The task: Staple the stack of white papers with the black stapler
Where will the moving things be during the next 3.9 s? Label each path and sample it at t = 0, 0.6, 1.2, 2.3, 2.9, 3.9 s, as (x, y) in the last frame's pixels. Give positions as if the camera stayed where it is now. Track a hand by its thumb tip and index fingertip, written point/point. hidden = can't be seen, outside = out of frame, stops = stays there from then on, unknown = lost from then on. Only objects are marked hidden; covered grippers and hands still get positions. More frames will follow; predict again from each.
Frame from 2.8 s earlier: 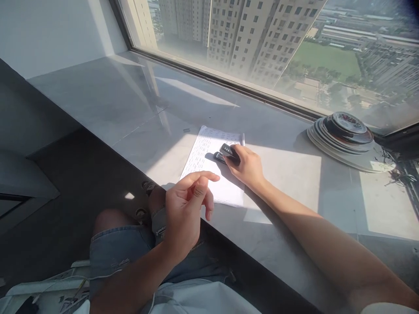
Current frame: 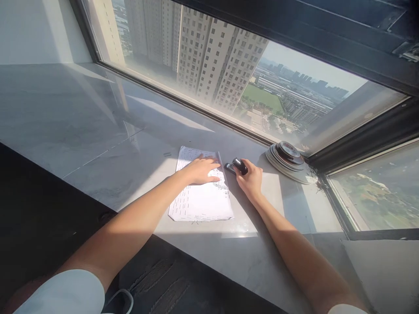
black stapler: (238, 167) (234, 173) (234, 174) (230, 176) (231, 176) (224, 177)
stack of white papers: (200, 186) (200, 176) (202, 174) stops
left hand: (218, 175)/(221, 166) (217, 177)/(225, 167) (213, 180)/(224, 187) (211, 177)/(221, 186) stops
right hand: (236, 167)/(237, 163) (227, 174)/(232, 173) (242, 164)/(238, 177) (235, 165)/(234, 179) (238, 164)/(234, 178) (227, 169)/(228, 180)

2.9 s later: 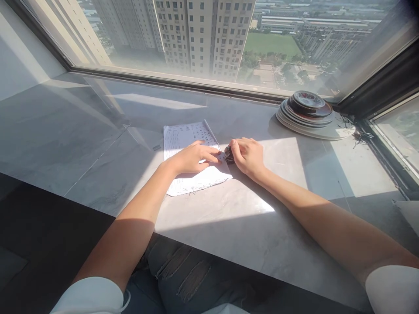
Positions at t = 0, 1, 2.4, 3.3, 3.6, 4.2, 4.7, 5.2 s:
black stapler: (229, 155) (223, 157) (248, 133) (215, 154) (213, 154) (209, 152) (212, 143) (217, 139)
stack of white papers: (194, 160) (192, 159) (204, 170) stops
left hand: (208, 162)/(221, 169) (209, 162)/(218, 169) (205, 152)/(211, 145) (200, 129)/(204, 138) (174, 113)/(198, 131) (177, 113)/(196, 131) (194, 126)/(200, 130) (197, 134)/(201, 132)
right hand: (233, 139)/(234, 157) (222, 149)/(228, 160) (241, 138)/(247, 135) (227, 145)/(220, 145) (224, 155)/(218, 150) (217, 157)/(210, 148) (225, 154)/(212, 149) (228, 150)/(218, 146)

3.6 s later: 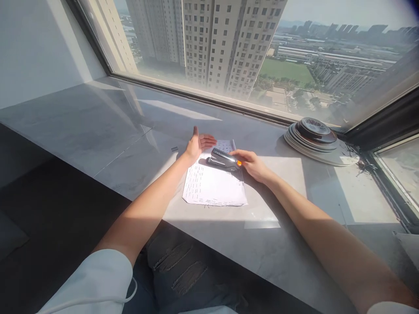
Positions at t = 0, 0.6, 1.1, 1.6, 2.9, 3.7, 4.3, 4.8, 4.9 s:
black stapler: (224, 160) (220, 158) (224, 151) (229, 148) (219, 162) stops
left hand: (197, 121)/(214, 139) (199, 122)/(212, 138) (211, 134)/(215, 138) (213, 141)/(216, 140) (226, 146)/(228, 140) (195, 123)/(196, 130) (177, 150)/(180, 149) (185, 141)/(184, 142) (186, 140)/(185, 141)
right hand: (234, 162)/(229, 157) (228, 163)/(223, 155) (236, 162)/(225, 155) (239, 159)/(230, 154) (226, 167)/(219, 155) (247, 149)/(250, 137) (251, 147)/(247, 144) (232, 162)/(230, 157) (232, 162)/(230, 157)

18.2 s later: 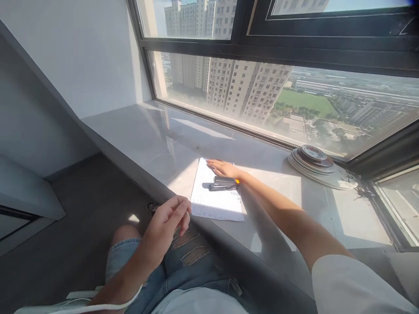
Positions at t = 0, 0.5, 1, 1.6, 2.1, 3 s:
stack of white papers: (217, 191) (241, 200) (241, 200) (237, 198) (236, 195) (230, 187)
left hand: (189, 203)/(190, 216) (207, 202)/(209, 216) (210, 184)/(207, 190) (204, 151)/(203, 153) (215, 157)/(213, 159) (217, 162)/(212, 162)
right hand: (214, 170)/(205, 166) (237, 175)/(227, 170) (237, 175)/(228, 170) (235, 172)/(229, 169) (236, 175)/(228, 170) (243, 164)/(235, 164)

